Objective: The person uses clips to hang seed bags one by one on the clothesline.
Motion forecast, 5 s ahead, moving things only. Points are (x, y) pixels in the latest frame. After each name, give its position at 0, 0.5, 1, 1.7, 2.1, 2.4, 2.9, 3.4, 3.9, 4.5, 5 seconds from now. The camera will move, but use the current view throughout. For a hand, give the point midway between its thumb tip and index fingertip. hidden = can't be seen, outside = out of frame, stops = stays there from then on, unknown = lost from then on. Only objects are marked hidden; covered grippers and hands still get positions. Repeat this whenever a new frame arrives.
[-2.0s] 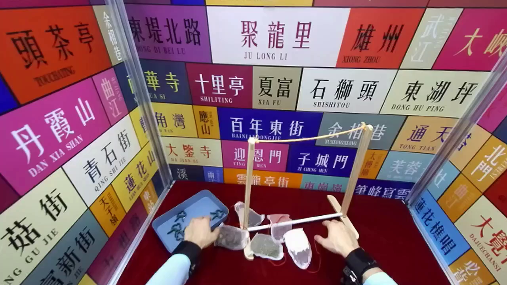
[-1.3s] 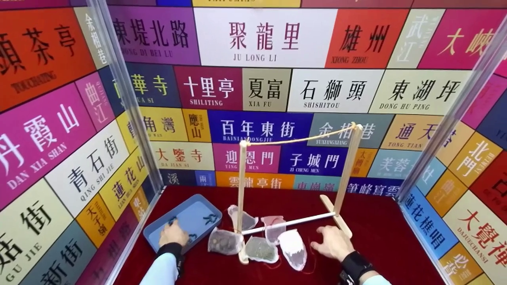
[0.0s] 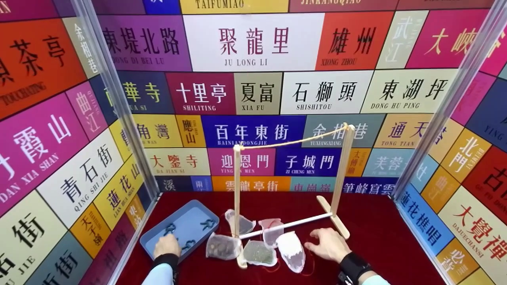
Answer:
dark green clip: hidden (182, 226) (213, 221) (254, 229) (259, 233) (262, 234) (276, 236) (275, 237) (275, 233) (277, 210) (277, 159)
mesh bag of brown seeds: (223, 247) (223, 247) (223, 247) (223, 247) (223, 247) (223, 247) (234, 247) (232, 248) (227, 236) (246, 223) (259, 204)
left hand: (182, 239) (190, 225) (222, 219) (264, 229) (268, 231) (263, 225) (238, 240) (232, 243) (232, 229) (254, 211) (267, 200)
right hand: (313, 236) (310, 235) (296, 235) (270, 230) (269, 232) (271, 233) (286, 234) (287, 234) (286, 230) (291, 208) (286, 160)

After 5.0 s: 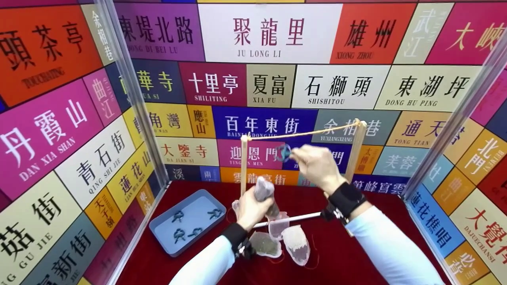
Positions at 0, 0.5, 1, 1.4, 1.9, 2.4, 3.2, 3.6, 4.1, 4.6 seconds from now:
dark green clip: (286, 152) (279, 144) (273, 151) (270, 152) (270, 155) (273, 159) (268, 158) stops
mesh bag of brown seeds: (266, 196) (266, 166) (267, 161) (266, 161) (267, 167) (267, 176) stops
left hand: (274, 192) (274, 162) (275, 155) (274, 154) (276, 161) (271, 173) (221, 187) (203, 198) (192, 224) (191, 232)
right hand: (296, 154) (288, 139) (283, 145) (279, 146) (278, 153) (281, 156) (304, 186) (311, 198) (316, 213) (316, 215)

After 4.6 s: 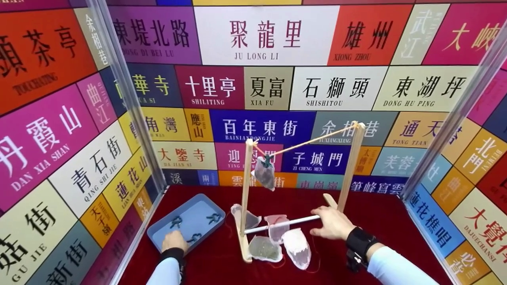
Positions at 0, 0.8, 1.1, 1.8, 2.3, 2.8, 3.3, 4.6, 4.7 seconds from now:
dark green clip: hidden (182, 230) (201, 218) (245, 228) (265, 224) (272, 224) (281, 226) (295, 200) (298, 191)
mesh bag of green seeds: (265, 249) (265, 249) (265, 249) (265, 249) (265, 249) (265, 249) (273, 251) (280, 224) (285, 226)
left hand: (190, 238) (192, 225) (215, 213) (256, 216) (268, 213) (267, 222) (272, 243) (290, 218) (295, 219)
right hand: (316, 218) (314, 222) (307, 221) (279, 222) (272, 222) (284, 221) (293, 225) (308, 200) (311, 193)

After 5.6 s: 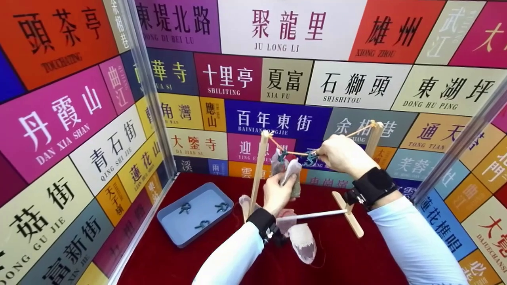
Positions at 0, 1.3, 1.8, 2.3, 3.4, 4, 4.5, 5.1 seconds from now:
dark green clip: (202, 225) (202, 225) (202, 225) hidden (202, 222) (202, 223) (201, 219) (214, 208)
left hand: (300, 172) (296, 181) (278, 197) (228, 202) (205, 220) (207, 221) (206, 216) (225, 208)
right hand: (322, 152) (314, 158) (322, 182) (326, 203) (331, 222) (328, 223) (326, 225) (317, 226)

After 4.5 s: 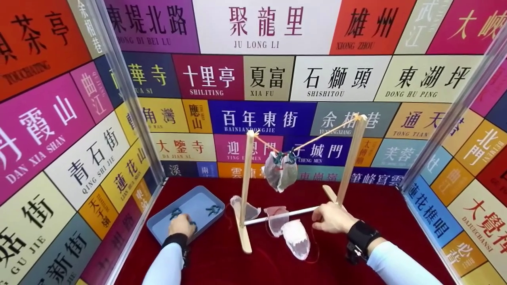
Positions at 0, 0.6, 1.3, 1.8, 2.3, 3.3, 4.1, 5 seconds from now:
dark green clip: (193, 224) (205, 212) (258, 222) (277, 224) (284, 225) (299, 227) (292, 179) (282, 148)
pinkish mesh seed bag: (277, 219) (277, 219) (277, 219) (277, 219) (277, 219) (271, 210) (270, 165) hidden
left hand: (197, 220) (216, 211) (266, 227) (287, 225) (285, 224) (282, 213) (274, 177) (273, 143)
right hand: (318, 220) (308, 222) (289, 223) (290, 227) (299, 225) (312, 224) (305, 175) (290, 144)

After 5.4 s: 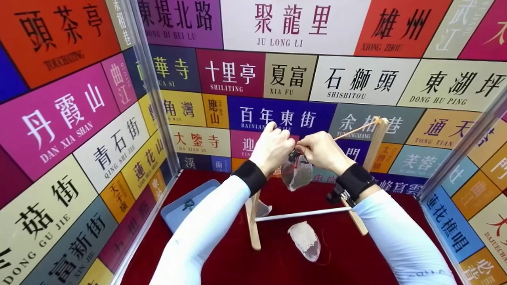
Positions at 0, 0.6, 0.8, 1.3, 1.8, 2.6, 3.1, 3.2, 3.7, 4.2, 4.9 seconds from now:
dark green clip: (189, 205) (189, 205) (189, 205) (189, 205) (189, 205) (189, 205) (190, 206) hidden hidden hidden (233, 203)
left hand: (295, 140) (290, 145) (285, 146) (228, 154) (199, 200) (204, 212) (203, 214) (201, 214) (197, 218) (196, 219) (240, 204)
right hand: (302, 147) (308, 155) (313, 163) (323, 184) (328, 204) (326, 221) (329, 225) (329, 225) (328, 222) (325, 223) (314, 222)

